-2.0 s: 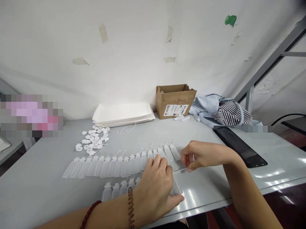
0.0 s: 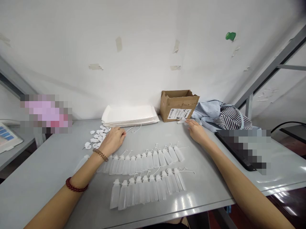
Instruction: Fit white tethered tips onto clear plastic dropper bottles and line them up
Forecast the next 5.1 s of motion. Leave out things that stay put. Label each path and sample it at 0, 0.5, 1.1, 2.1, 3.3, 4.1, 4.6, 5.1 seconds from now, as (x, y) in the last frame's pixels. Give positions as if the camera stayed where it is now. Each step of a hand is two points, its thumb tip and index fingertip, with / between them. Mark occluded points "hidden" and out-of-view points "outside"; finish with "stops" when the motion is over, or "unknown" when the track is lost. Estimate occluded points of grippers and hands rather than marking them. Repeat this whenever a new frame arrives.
clear plastic dropper bottle: (188, 122) (191, 124) (157, 153) (160, 152) (159, 156) (159, 153) (159, 153) (159, 151)
white tethered tip: (129, 130) (131, 126) (154, 146) (157, 149) (154, 154) (153, 148) (156, 150) (158, 147)
left hand: (125, 134)/(125, 138) (127, 133)/(128, 135) (150, 150)/(153, 151) (153, 155)/(157, 150) (154, 158)/(154, 157) (152, 149)/(156, 151) (155, 155)/(159, 151) (155, 159)/(161, 144)
right hand: (190, 128)/(183, 122) (193, 127)/(188, 127) (160, 156)/(156, 148) (161, 157)/(160, 151) (159, 161)/(153, 155) (160, 158)/(159, 149) (159, 158)/(161, 150) (158, 156)/(157, 147)

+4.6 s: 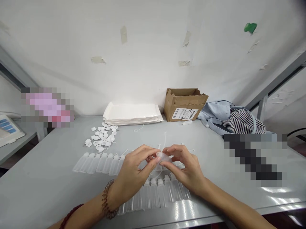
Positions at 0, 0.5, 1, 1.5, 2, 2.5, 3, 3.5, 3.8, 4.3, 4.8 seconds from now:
clear plastic dropper bottle: (164, 158) (164, 155) (171, 148) (175, 149) (177, 150) (181, 157) (187, 171) (193, 191) stops
white tethered tip: (160, 153) (161, 149) (170, 142) (172, 140) (172, 141) (176, 146) (183, 157) (192, 174) (190, 173) (188, 172) (187, 173)
left hand: (158, 158)/(163, 154) (159, 163)/(166, 147) (172, 152)/(175, 146) (180, 159)/(178, 136) (178, 154)/(180, 141) (181, 163)/(188, 146) (188, 183)/(189, 161) (197, 202)/(189, 184) (195, 199)/(184, 185) (196, 199)/(185, 183) (196, 197)/(185, 180)
right hand: (163, 162)/(166, 153) (162, 160)/(162, 150) (172, 148)/(170, 142) (176, 143)/(174, 139) (179, 141)/(177, 140) (181, 143)/(177, 146) (190, 162)/(188, 165) (201, 175)/(201, 179) (200, 175)/(198, 179) (199, 175)/(192, 177) (192, 172)/(190, 180)

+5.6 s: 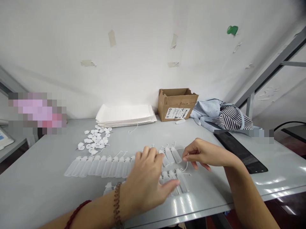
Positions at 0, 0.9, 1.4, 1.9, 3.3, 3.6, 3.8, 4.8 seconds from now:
clear plastic dropper bottle: (180, 122) (179, 122) (180, 125) (147, 141) (148, 146) (144, 149) (146, 152) (179, 161)
white tethered tip: (184, 169) (176, 170) stops
white tethered tip: (134, 129) (133, 129) (121, 125) (139, 134) (152, 139) (150, 143) (149, 145) (178, 146)
left hand: (179, 183)/(166, 165) (125, 134)/(130, 132) (117, 128)/(118, 131) (137, 140)/(139, 143) (146, 156)/(152, 138) (146, 151)/(148, 144) (145, 151)/(148, 147) (183, 169)/(186, 147)
right hand: (184, 159)/(188, 167) (186, 126)/(178, 123) (181, 127)/(176, 124) (151, 145)/(149, 139) (147, 155)/(149, 148) (144, 158)/(148, 153) (143, 160)/(146, 155) (179, 142)/(174, 141)

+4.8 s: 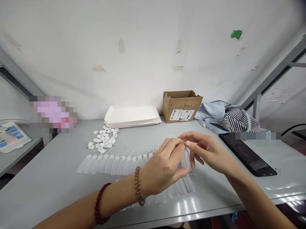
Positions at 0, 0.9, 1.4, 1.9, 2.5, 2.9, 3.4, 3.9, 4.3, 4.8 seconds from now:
clear plastic dropper bottle: (185, 160) (197, 183) (196, 182) (193, 181) stops
clear plastic dropper bottle: hidden hidden hidden hidden hidden hidden hidden (200, 119) (198, 123) (185, 124)
white tethered tip: (185, 146) (196, 170) (193, 170) stops
white tethered tip: hidden hidden hidden hidden hidden hidden hidden hidden (111, 132) (112, 142)
black smartphone: (247, 154) (247, 154) (247, 154) (247, 154) (247, 154) (252, 139) (264, 137) (255, 139) stops
left hand: (190, 168)/(192, 147) (204, 190)/(188, 174) (219, 205)/(186, 171) (169, 166)/(156, 148) (136, 146)/(131, 138) (133, 143)/(127, 136) (131, 136)/(128, 133) (115, 124)/(116, 126) (111, 132)/(113, 132) (111, 143)/(112, 145)
right hand: (185, 142)/(180, 141) (195, 168)/(196, 176) (196, 169)/(193, 173) (209, 148)/(207, 147) (227, 149)/(223, 144) (243, 140)/(239, 147) (231, 130)/(238, 143) (195, 122)/(196, 119) (197, 126)/(196, 123) (183, 121)/(182, 122)

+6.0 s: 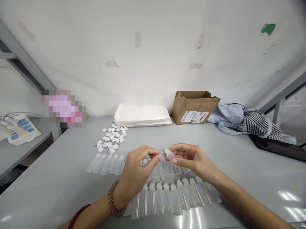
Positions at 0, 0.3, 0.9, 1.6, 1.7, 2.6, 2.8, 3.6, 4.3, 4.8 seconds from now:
clear plastic dropper bottle: (170, 155) (170, 157) (166, 165) (167, 166) (168, 164) (175, 166) (175, 166) (174, 164) (174, 167) (172, 169)
white tethered tip: (162, 154) (162, 155) (156, 152) (157, 150) (151, 145) (168, 154) (167, 155) (165, 154) (166, 158) (166, 157)
left hand: (161, 155)/(164, 159) (162, 156)/(165, 158) (156, 146)/(154, 141) (157, 147)/(155, 142) (154, 146)/(152, 141) (159, 158)/(162, 157) (159, 157)/(161, 156) (160, 153)/(159, 150) (164, 158)/(167, 158) (162, 158)/(164, 159)
right hand: (172, 161)/(168, 153) (172, 163)/(168, 155) (168, 173)/(164, 158) (168, 176)/(163, 156) (168, 174)/(165, 152) (176, 172)/(171, 149) (176, 172)/(170, 149) (174, 168)/(168, 151) (174, 170)/(167, 156) (172, 174)/(165, 152)

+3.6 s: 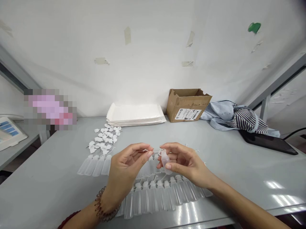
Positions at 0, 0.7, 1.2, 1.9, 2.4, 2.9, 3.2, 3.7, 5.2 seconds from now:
clear plastic dropper bottle: (166, 162) (165, 165) (163, 167) (163, 168) (164, 168) (164, 163) (166, 158) (166, 166) (164, 164)
white tethered tip: (157, 152) (158, 156) (158, 155) (158, 155) (159, 157) (160, 156) (165, 152) (164, 153) (162, 154)
left hand: (151, 152)/(151, 148) (155, 157)/(159, 157) (153, 157)/(155, 158) (152, 157)/(155, 159) (154, 157)/(155, 159) (155, 159)/(158, 160) (160, 171)/(168, 170) (169, 179)/(165, 152) (164, 171)/(164, 155)
right hand: (166, 165)/(160, 149) (165, 168)/(159, 155) (164, 172)/(157, 150) (164, 173)/(157, 154) (165, 173)/(158, 157) (162, 169)/(162, 156) (166, 161)/(167, 154) (167, 157)/(162, 156) (162, 169)/(160, 157)

